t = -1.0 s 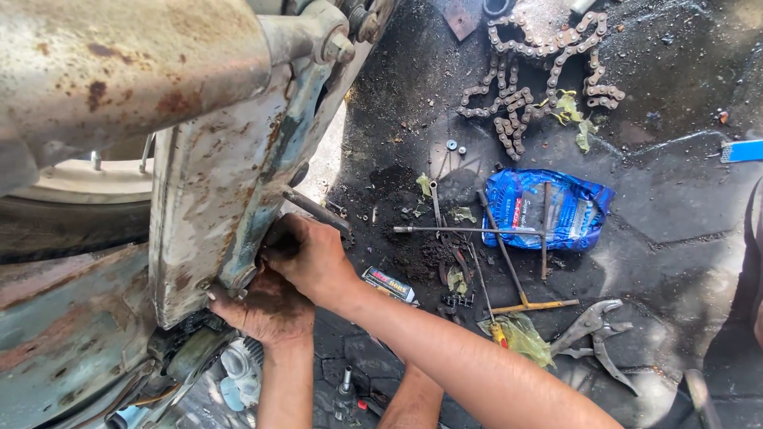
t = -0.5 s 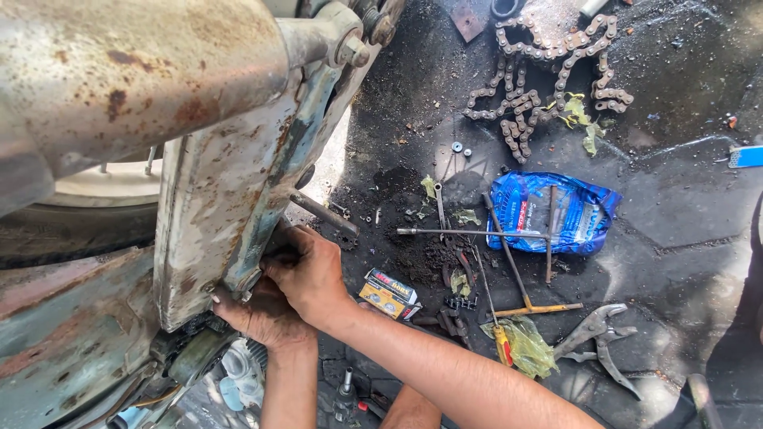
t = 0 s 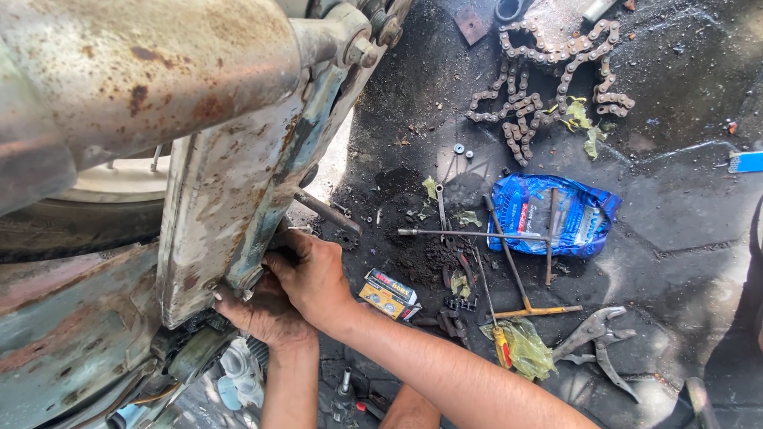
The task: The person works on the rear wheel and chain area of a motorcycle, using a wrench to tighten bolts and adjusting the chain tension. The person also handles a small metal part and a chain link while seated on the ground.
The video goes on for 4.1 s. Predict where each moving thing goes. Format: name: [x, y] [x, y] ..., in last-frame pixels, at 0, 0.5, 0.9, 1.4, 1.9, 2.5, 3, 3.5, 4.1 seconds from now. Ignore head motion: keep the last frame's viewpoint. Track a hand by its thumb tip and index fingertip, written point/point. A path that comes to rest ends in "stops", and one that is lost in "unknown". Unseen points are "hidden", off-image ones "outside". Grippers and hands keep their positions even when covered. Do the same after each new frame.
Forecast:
rusty metal chain guard: [253, 167] [251, 169] [254, 169] [256, 171] [255, 174] [258, 167] [264, 153] [254, 143] [261, 118]
left hand: [216, 291]/[235, 240] [218, 291]/[240, 239] [217, 293]/[232, 245] [217, 295]/[230, 250] [214, 293]/[239, 245] [215, 299]/[240, 251] [203, 297]/[240, 230] [189, 302]/[245, 229] [245, 157]/[190, 127]
right hand: [272, 260]/[269, 246] [266, 262]/[263, 242] [269, 255]/[268, 250] [269, 257]/[266, 251] [262, 270]/[257, 252] [267, 263]/[260, 243] outside outside [356, 33]/outside

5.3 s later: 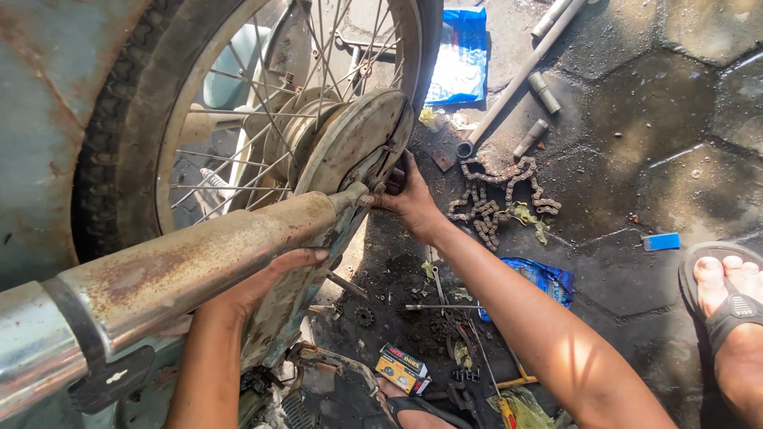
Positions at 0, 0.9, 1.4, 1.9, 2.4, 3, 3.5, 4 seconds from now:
rusty metal chain guard: [317, 238] [317, 245] [318, 234] [316, 230] [309, 229] [305, 231] stops
left hand: [302, 241]/[299, 214] [328, 251]/[309, 221] [321, 263]/[299, 227] [232, 237]/[286, 221] [257, 252]/[294, 245] [228, 238]/[266, 224] [240, 225]/[268, 221] [234, 249]/[269, 240]
right hand: [368, 198]/[400, 145] [376, 192]/[396, 143] [369, 194]/[395, 140] [374, 192]/[394, 149] [374, 185]/[390, 142] [385, 164]/[404, 127] [383, 171]/[405, 128] [362, 178]/[416, 136]

